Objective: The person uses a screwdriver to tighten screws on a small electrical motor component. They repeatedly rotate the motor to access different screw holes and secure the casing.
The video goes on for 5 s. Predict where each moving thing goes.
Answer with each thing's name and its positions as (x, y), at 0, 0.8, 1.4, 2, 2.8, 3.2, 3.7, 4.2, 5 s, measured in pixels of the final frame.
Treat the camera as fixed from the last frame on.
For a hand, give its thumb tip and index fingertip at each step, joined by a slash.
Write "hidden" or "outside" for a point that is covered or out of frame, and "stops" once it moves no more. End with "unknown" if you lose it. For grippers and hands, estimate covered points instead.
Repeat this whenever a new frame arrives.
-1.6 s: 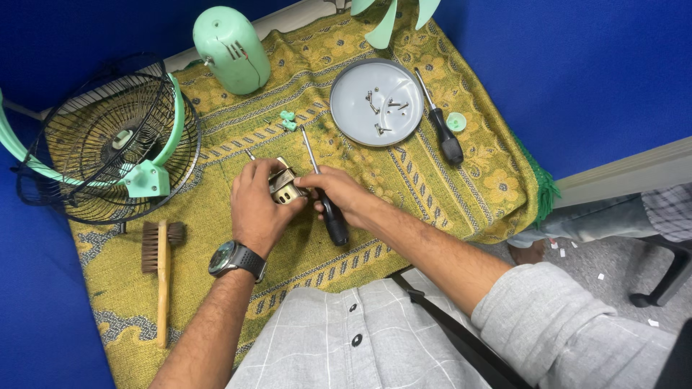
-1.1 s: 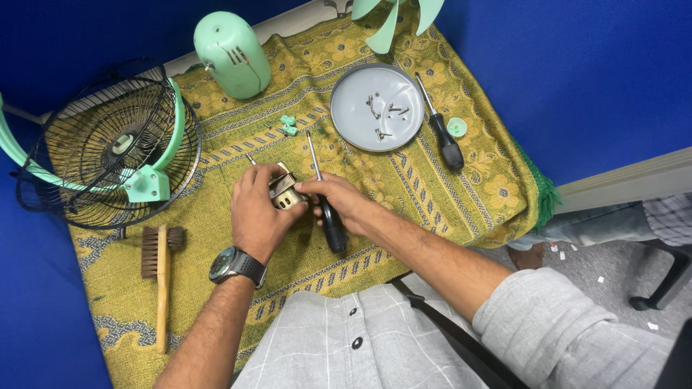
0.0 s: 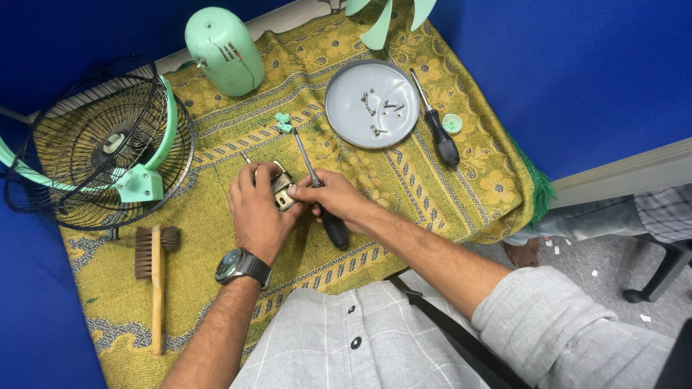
metal fan motor: (282, 191) (293, 181) (295, 179) (290, 196) stops
black-handled screwdriver: (319, 189) (328, 181) (328, 178) (323, 190) (324, 193) (312, 190) stops
left hand: (299, 204)/(275, 169) (305, 204)/(289, 167) (303, 201)/(291, 163) (303, 212)/(285, 179) (301, 220)/(287, 182) (301, 220)/(287, 181) (303, 220)/(286, 182) stops
right hand: (292, 192)/(300, 191) (300, 186)/(309, 189) (305, 183)/(310, 188) (298, 196)/(306, 198) (299, 199)/(304, 201) (300, 198)/(311, 198) (303, 199)/(311, 203) (302, 198)/(312, 202) (295, 201)/(309, 200)

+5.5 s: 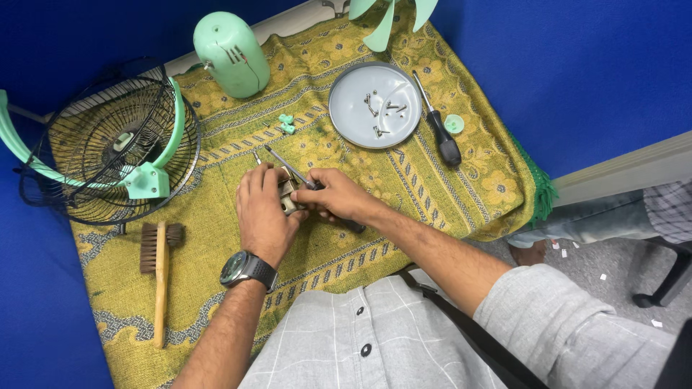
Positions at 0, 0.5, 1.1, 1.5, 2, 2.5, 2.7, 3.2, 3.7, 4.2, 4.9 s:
metal fan motor: (288, 193) (289, 194) (289, 195) (289, 196) (288, 195) (282, 195) (273, 193) (266, 189) (262, 188) (257, 187) (265, 193)
black-handled screwdriver: (314, 186) (316, 188) (316, 189) (316, 188) (316, 190) (316, 190) (332, 191) (341, 198) (348, 195) (395, 122) (402, 96)
left hand: (303, 215)/(282, 174) (304, 217)/(285, 177) (304, 217)/(283, 176) (303, 220)/(285, 178) (301, 220)/(284, 179) (297, 220)/(277, 178) (295, 224)/(248, 180) (287, 220)/(242, 171) (281, 188)/(231, 185) (277, 188)/(224, 184) (289, 215)/(244, 186)
right hand: (297, 195)/(308, 199) (299, 197)/(307, 201) (299, 200)/(307, 201) (299, 199)/(307, 201) (299, 200)/(305, 202) (300, 200)/(305, 200) (315, 193)/(316, 193) (330, 208)/(328, 199) (334, 202)/(334, 198) (388, 135)/(387, 131) (395, 108)/(400, 103)

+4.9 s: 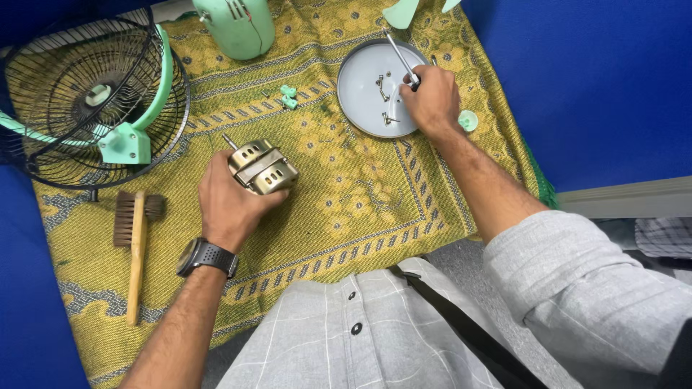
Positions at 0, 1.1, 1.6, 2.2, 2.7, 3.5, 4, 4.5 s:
metal fan motor: (263, 169) (265, 149) (265, 149) (265, 149) (265, 149) (265, 149) (265, 149) (256, 160)
black-handled screwdriver: (413, 78) (357, 160) (362, 162) (420, 108) (389, 90) (368, 129) (329, 159) (294, 156)
small metal screw: hidden hidden (262, 81) hidden hidden hidden (196, 176) hidden
left hand: (284, 194)/(236, 157) (257, 114)/(247, 110) (277, 80)/(274, 74) (367, 121)/(369, 105) (367, 124)/(367, 108) (306, 105)/(301, 109) (204, 173)/(209, 167) (246, 191)/(234, 186)
right hand: (404, 90)/(409, 85) (351, 175)/(354, 161) (355, 175)/(358, 165) (406, 109)/(408, 112) (381, 100)/(390, 93) (346, 142)/(351, 145) (311, 182)/(318, 150) (280, 200)/(272, 122)

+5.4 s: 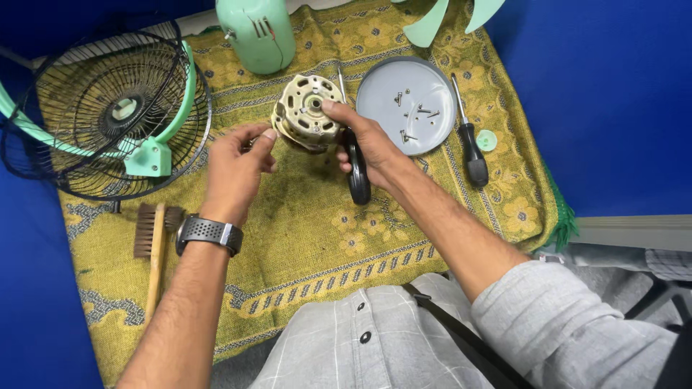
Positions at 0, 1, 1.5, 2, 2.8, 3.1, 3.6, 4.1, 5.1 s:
metal fan motor: (309, 111) (297, 113) (289, 115) (296, 115) (366, 111) (364, 109) (339, 121) (327, 120) (310, 143)
black-handled screwdriver: (353, 146) (337, 149) (330, 148) (333, 147) (373, 178) (373, 182) (365, 181) (365, 181) (354, 178)
left hand: (272, 133)/(273, 130) (262, 119)/(274, 136) (252, 117)/(272, 131) (262, 121)/(274, 143) (309, 144)/(317, 157) (307, 150)/(311, 160) (301, 163)/(298, 161) (299, 166)/(298, 160) (296, 159)/(288, 159)
right hand: (328, 107)/(326, 130) (313, 111)/(304, 129) (309, 115)/(298, 128) (322, 113)/(306, 123) (404, 99)/(340, 106) (406, 92)/(333, 96) (378, 95)/(316, 115) (367, 90)/(309, 122) (340, 132)/(314, 142)

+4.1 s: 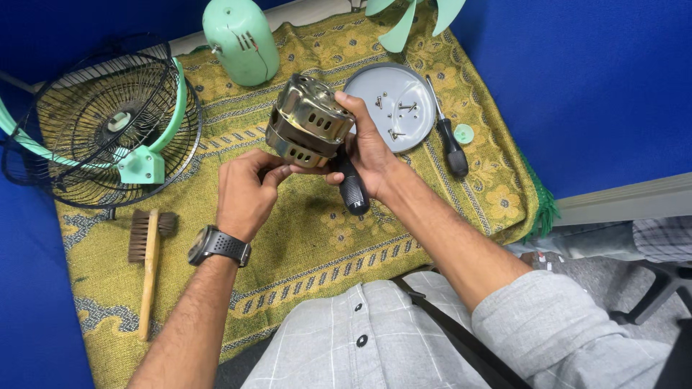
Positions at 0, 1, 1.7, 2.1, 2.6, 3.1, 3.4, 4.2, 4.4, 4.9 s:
metal fan motor: (309, 122) (295, 145) (295, 149) (302, 135) (319, 118) (329, 114) (329, 115) (325, 117) stops
black-handled screwdriver: (348, 178) (337, 176) (335, 151) (337, 163) (343, 177) (348, 181) (348, 181) (347, 173) stops
small metal screw: hidden hidden hidden (227, 137) (265, 138) (293, 126) (295, 127) hidden hidden hidden
left hand: (286, 168)/(285, 163) (284, 164)/(277, 164) (271, 165)/(273, 149) (237, 138)/(235, 125) (267, 147)/(261, 131) (289, 133)/(282, 123) (293, 133)/(286, 122) (286, 141)/(280, 129) (281, 150)/(284, 139) (273, 135)/(280, 136)
right hand: (343, 92)/(294, 127) (320, 131)/(300, 145) (319, 140)/(302, 114) (327, 123)/(296, 124) (356, 106)/(318, 115) (370, 97)/(324, 115) (368, 99)/(324, 115) (355, 107)/(323, 112) (353, 109)/(320, 115) (350, 110)/(317, 117)

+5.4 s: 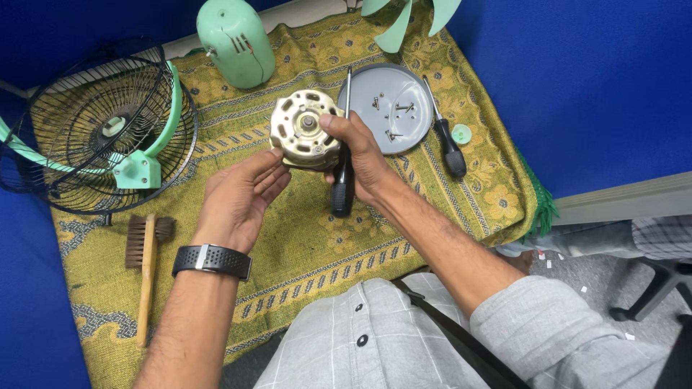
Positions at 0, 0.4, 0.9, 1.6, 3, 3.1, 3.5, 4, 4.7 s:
metal fan motor: (307, 130) (306, 139) (307, 148) (305, 157) (298, 157) (298, 157) (305, 155) (310, 154) (298, 154)
black-handled screwdriver: (345, 157) (345, 161) (345, 169) (342, 176) (344, 183) (343, 183) (342, 186) (346, 183) (328, 215)
left hand: (272, 153)/(276, 152) (272, 164)/(272, 159) (278, 171)/(275, 166) (278, 175)/(281, 171) (271, 180)/(285, 179) (272, 179)/(283, 180) (274, 172)/(284, 172) (281, 170)/(290, 172) (271, 167)/(268, 154)
right hand: (327, 120)/(324, 125) (327, 127)/(323, 133) (324, 137)/(325, 144) (322, 146)/(314, 154) (318, 149)/(314, 171) (318, 148)/(314, 166) (324, 147)/(316, 169) (329, 146)/(320, 157) (331, 130)/(283, 171)

